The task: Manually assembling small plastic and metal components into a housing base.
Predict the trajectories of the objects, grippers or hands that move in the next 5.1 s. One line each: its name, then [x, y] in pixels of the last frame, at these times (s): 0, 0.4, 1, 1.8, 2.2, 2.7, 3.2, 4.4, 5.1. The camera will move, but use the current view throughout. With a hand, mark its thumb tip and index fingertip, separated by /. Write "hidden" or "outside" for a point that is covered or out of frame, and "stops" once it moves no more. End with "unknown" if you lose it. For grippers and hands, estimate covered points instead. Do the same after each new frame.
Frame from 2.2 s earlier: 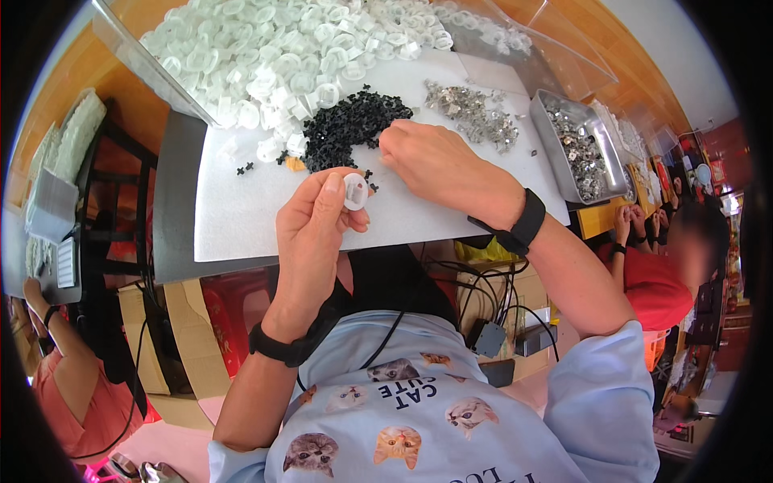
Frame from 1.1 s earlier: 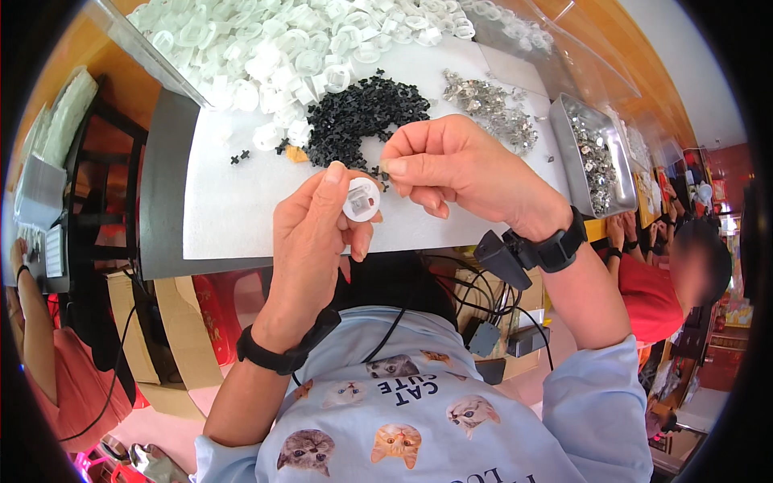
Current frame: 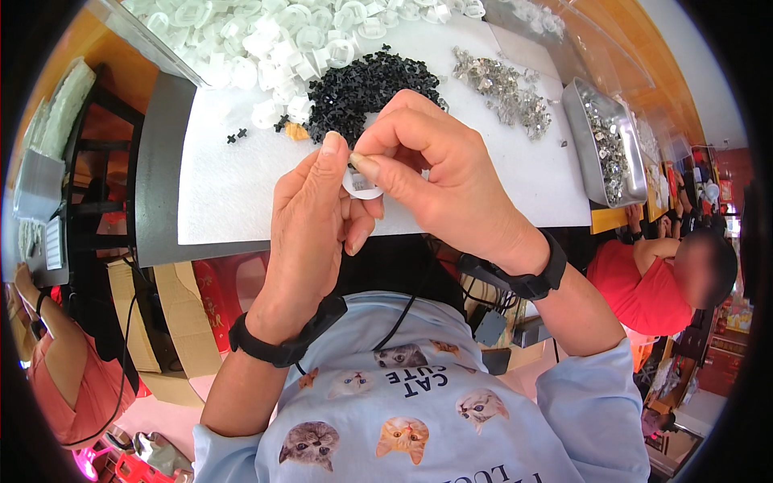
round white plastic housing: [361, 180] [361, 180] [360, 183] [370, 186] [369, 176] [370, 180] [372, 187] [371, 187] [377, 190]
small black plastic cross piece: [353, 167] hidden hidden [368, 174] [363, 167] [363, 171] hidden [368, 177] [377, 181]
left hand: [326, 131]/[371, 171] [332, 131]/[373, 180] [338, 138]/[372, 180] [350, 161]/[382, 165] [345, 161]/[377, 167] [351, 193]/[384, 168] [353, 192]/[385, 168] [354, 183]/[382, 169] [369, 184]/[390, 170]
right hand: [369, 164]/[379, 164] [379, 164]/[385, 167] [375, 195]/[383, 177] [381, 170]/[398, 191] [393, 157]/[397, 157] [392, 160]/[387, 158] [384, 171]/[381, 167] [404, 168]/[407, 169] [392, 183]/[407, 198]

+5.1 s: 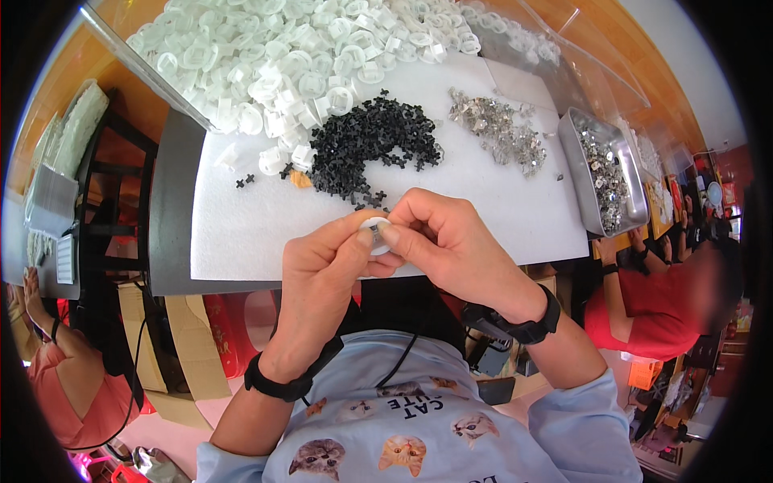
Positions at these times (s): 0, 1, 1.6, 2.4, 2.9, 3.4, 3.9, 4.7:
round white plastic housing: [376, 235] [372, 235] [373, 227] [370, 217] [370, 222] [368, 219] [373, 222] [373, 226]
small black plastic cross piece: [376, 227] [369, 228] [369, 223] [365, 209] [370, 215] [371, 213] [386, 219] [389, 207]
left hand: [367, 230]/[388, 216] [357, 232]/[383, 215] [360, 227]/[376, 200] [346, 209]/[371, 200] [343, 210]/[371, 203] [343, 207]/[371, 201] [344, 212]/[375, 200] [343, 207]/[379, 219]
right hand: [389, 229]/[403, 242] [386, 231]/[398, 241] [389, 224]/[391, 218] [387, 212]/[388, 209] [390, 218]/[371, 200] [391, 217]/[382, 205] [388, 206]/[396, 220] [393, 195]/[397, 209]

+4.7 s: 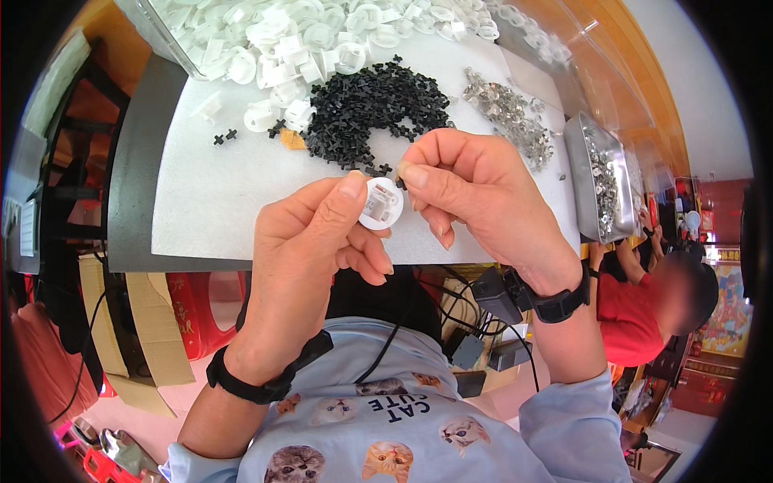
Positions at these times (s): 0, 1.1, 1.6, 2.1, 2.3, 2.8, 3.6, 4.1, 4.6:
small black plastic cross piece: [401, 182] [422, 205] [418, 197] [400, 193] [385, 187] [380, 180] hidden hidden hidden
left hand: [347, 177]/[384, 196] [327, 173]/[373, 193] [338, 172]/[378, 192] [344, 177]/[382, 193] [352, 172]/[380, 205] [348, 172]/[380, 197] [352, 177]/[385, 185] [354, 185]/[384, 180] [355, 195]/[382, 186]
right hand: [409, 169]/[408, 186] [443, 209]/[432, 201] [426, 194]/[430, 199] [411, 185]/[408, 195] [397, 188]/[397, 185] [397, 181]/[400, 181] [397, 191]/[401, 193] [393, 192]/[398, 192] [389, 195]/[399, 182]

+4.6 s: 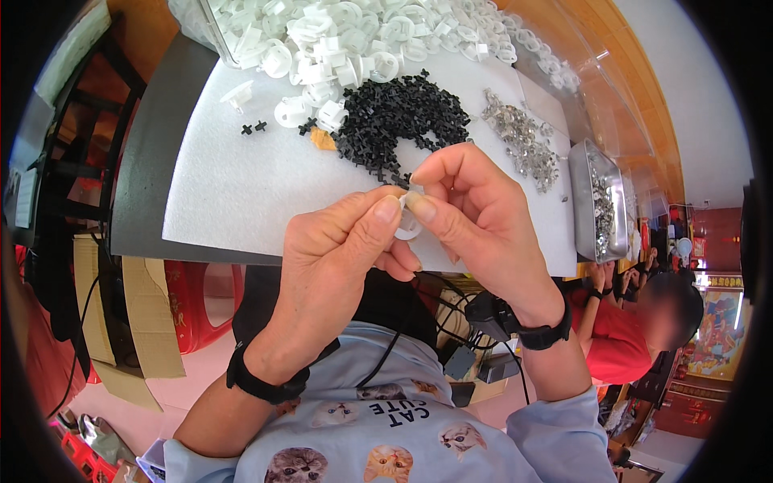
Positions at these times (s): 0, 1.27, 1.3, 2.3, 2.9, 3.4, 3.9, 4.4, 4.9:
round white plastic housing: [408, 217] [414, 220] [414, 221] [414, 225] [471, 196] hidden hidden hidden hidden
left hand: [388, 200]/[408, 194] [403, 212]/[416, 199] [403, 212]/[417, 200] [406, 218]/[414, 209] [423, 222]/[416, 196] [428, 239]/[423, 224] [433, 250]/[437, 235] [439, 230]/[443, 222] [369, 135]/[404, 152]
right hand: [417, 203]/[426, 191] [434, 223]/[444, 228] [433, 224]/[444, 228] [432, 226]/[443, 232] [498, 195]/[499, 205] [493, 45]/[489, 47] [424, 64]/[424, 69] [403, 53]/[397, 61] [451, 128]/[457, 115]

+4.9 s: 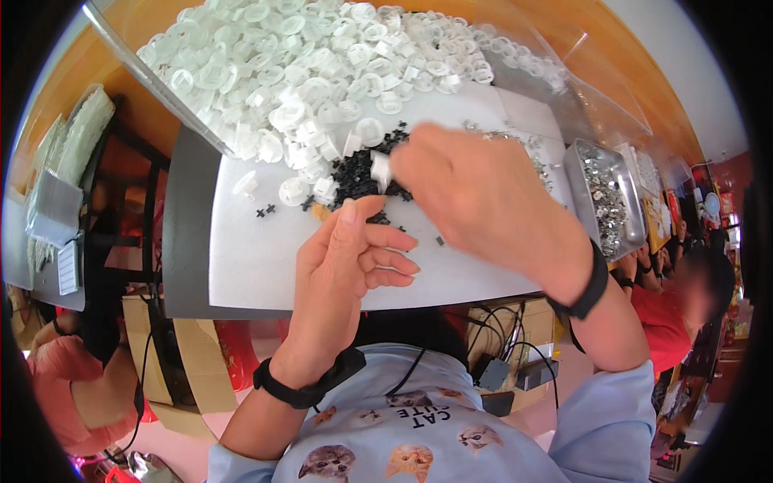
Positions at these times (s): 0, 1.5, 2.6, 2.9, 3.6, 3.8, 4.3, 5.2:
round white plastic housing: [382, 169] [414, 254] [397, 254] [403, 256] stops
small metal contact clip: hidden hidden hidden [500, 176] [468, 216] [465, 219] [473, 220] [421, 241]
left hand: [351, 210]/[390, 210] [384, 246]/[406, 230] [365, 242]/[399, 235] [376, 242]/[408, 241] unknown
right hand: [422, 185]/[424, 173] [430, 246]/[436, 275] [531, 196]/[527, 187] [511, 177]/[506, 174] [495, 224]/[489, 215] [481, 224]/[486, 220] [484, 227]/[483, 222] [440, 253]/[439, 243]

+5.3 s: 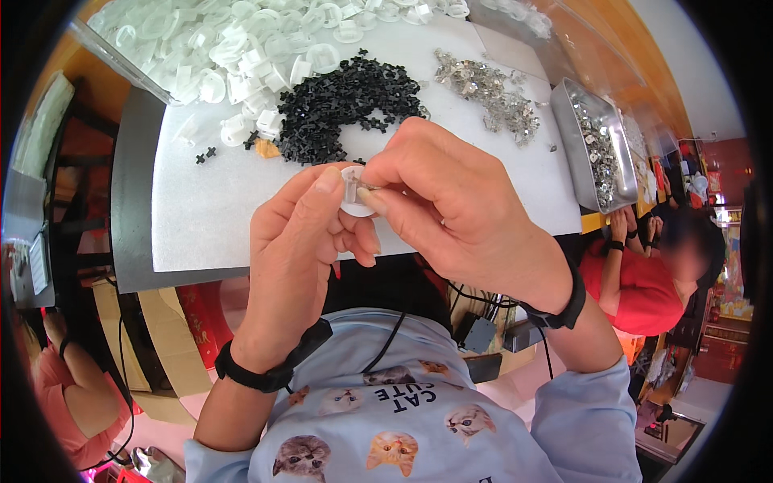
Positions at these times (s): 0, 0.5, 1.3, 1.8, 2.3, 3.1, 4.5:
round white plastic housing: [356, 191] [359, 190] [361, 192] [361, 192] [357, 195] [357, 193] [288, 195]
small metal contact clip: [361, 185] [359, 193] [365, 194] [360, 196] [356, 198] hidden [288, 197]
left hand: [317, 173]/[364, 168] [329, 174]/[370, 175] [333, 176]/[371, 175] [335, 181]/[364, 172] [339, 181]/[363, 174] [342, 188]/[360, 174] [234, 185]/[287, 166]
right hand: [387, 194]/[379, 181] [395, 206]/[373, 186] [398, 223]/[393, 204] [370, 201]/[377, 207] [376, 206]/[376, 212] [367, 208]/[369, 211] [380, 175]/[379, 167]

